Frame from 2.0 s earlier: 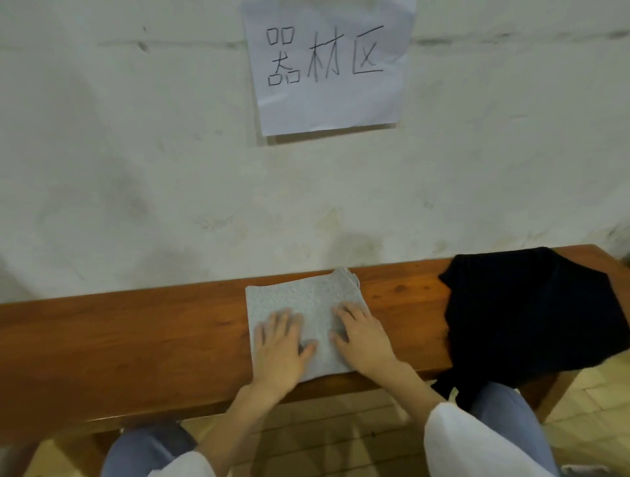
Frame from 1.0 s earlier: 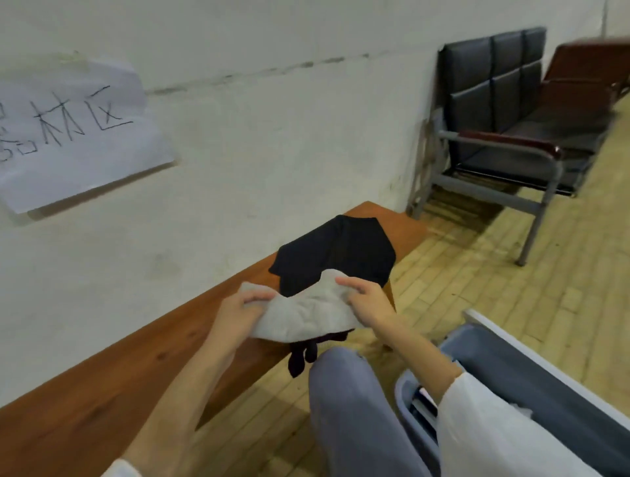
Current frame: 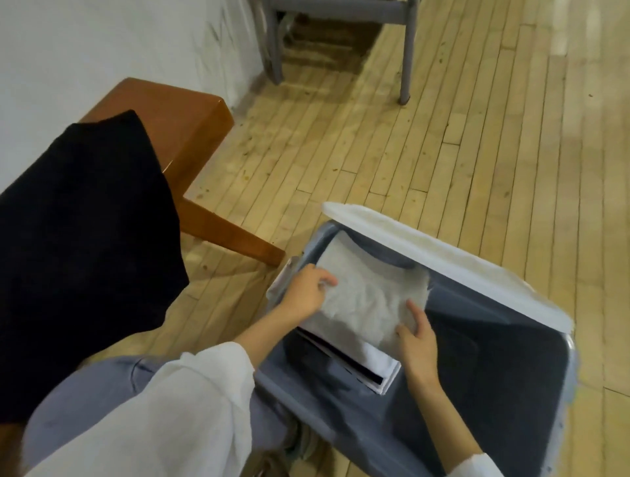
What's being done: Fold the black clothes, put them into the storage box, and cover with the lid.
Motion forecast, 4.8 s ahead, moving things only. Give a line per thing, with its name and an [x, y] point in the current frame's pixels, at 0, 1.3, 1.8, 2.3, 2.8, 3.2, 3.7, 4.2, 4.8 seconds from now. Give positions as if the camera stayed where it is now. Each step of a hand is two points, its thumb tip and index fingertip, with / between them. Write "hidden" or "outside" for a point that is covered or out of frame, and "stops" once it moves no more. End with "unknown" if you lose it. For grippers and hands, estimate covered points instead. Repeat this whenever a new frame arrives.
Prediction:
black sleeveless top: [79, 251] [62, 242] outside outside outside outside outside outside outside
left hand: [319, 285]/[334, 282] [30, 264]/[8, 254] outside outside outside outside outside outside outside
right hand: [401, 327]/[407, 301] [58, 260]/[55, 219] outside outside outside outside outside outside outside

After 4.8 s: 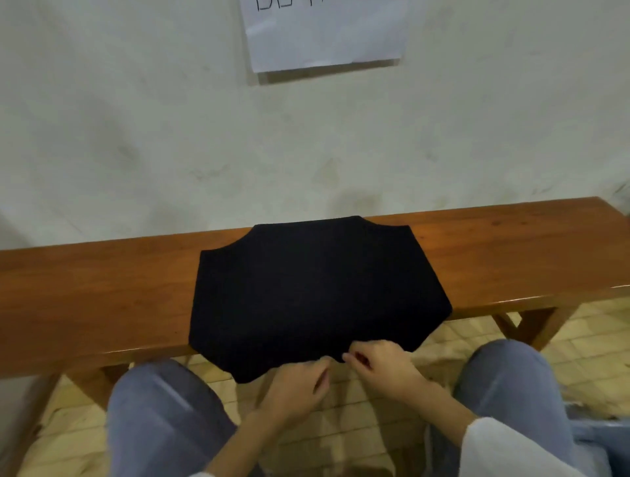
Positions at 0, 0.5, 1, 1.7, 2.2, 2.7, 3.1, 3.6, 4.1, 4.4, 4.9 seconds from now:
black sleeveless top: [317, 295] [316, 297] [316, 298] [321, 304] [317, 291] [314, 281] [316, 281] stops

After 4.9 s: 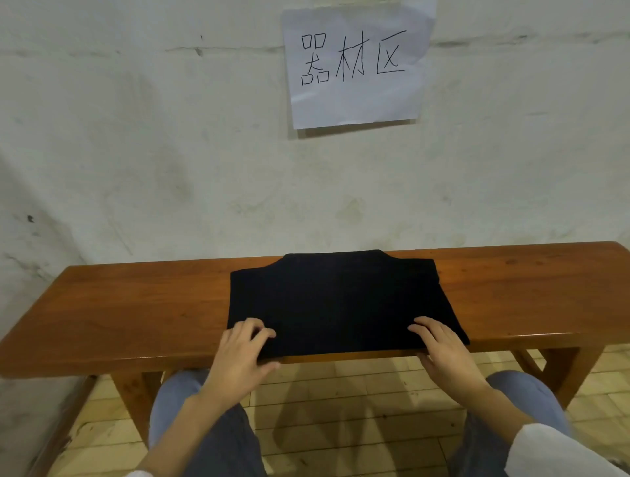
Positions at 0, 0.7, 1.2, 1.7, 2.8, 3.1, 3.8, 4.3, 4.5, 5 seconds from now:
black sleeveless top: [343, 305] [340, 306] [344, 317] [338, 280] [329, 315] [346, 310] [340, 317] [339, 325] [338, 331] [348, 210]
left hand: [275, 366]/[274, 338] [236, 330]/[248, 327] [223, 329]/[237, 332] [259, 248]/[264, 227] [321, 319]/[306, 313] [332, 306]/[335, 289] [326, 335]/[320, 291] [316, 348]/[326, 315] [311, 324]/[313, 328] [291, 202]/[313, 195]
right hand: [417, 365]/[409, 331] [471, 311]/[451, 313] [496, 307]/[472, 313] [400, 242]/[403, 224] [349, 309]/[360, 280] [358, 301]/[386, 284] [368, 328]/[370, 291] [371, 334]/[381, 337] [380, 331]/[393, 333] [407, 192]/[387, 184]

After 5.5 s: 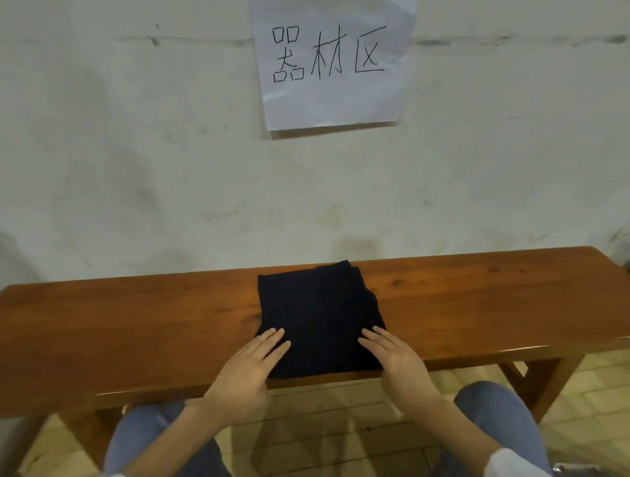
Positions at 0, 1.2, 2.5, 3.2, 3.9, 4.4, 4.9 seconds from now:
black sleeveless top: [318, 321] [312, 318] [416, 337] outside outside outside outside
left hand: [263, 365]/[293, 330] [288, 289]/[282, 278] [351, 305]/[354, 306] outside outside outside outside
right hand: [385, 368]/[358, 337] [321, 275]/[329, 258] [485, 337]/[489, 333] outside outside outside outside

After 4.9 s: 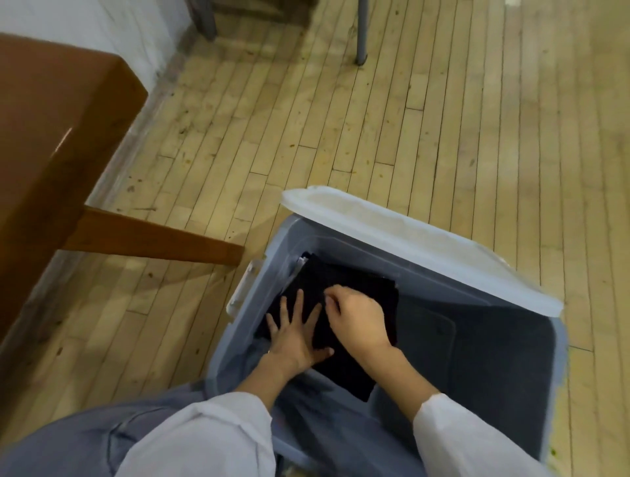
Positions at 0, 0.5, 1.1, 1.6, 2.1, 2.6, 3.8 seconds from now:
white plastic storage box lid: [423, 248] [424, 250] [394, 375] [396, 401] [387, 361] [389, 365] [389, 365]
left hand: [331, 346]/[317, 299] [297, 314]/[289, 294] [193, 308]/[199, 308] [228, 372]/[215, 353] [257, 318]/[220, 286] [258, 308]/[237, 282] [421, 415]/[444, 385]
right hand: [329, 293]/[326, 286] [346, 227]/[350, 211] [271, 415]/[276, 389] [263, 476]/[267, 441] [246, 311]/[270, 259] [262, 316]/[275, 272] [527, 408]/[516, 392]

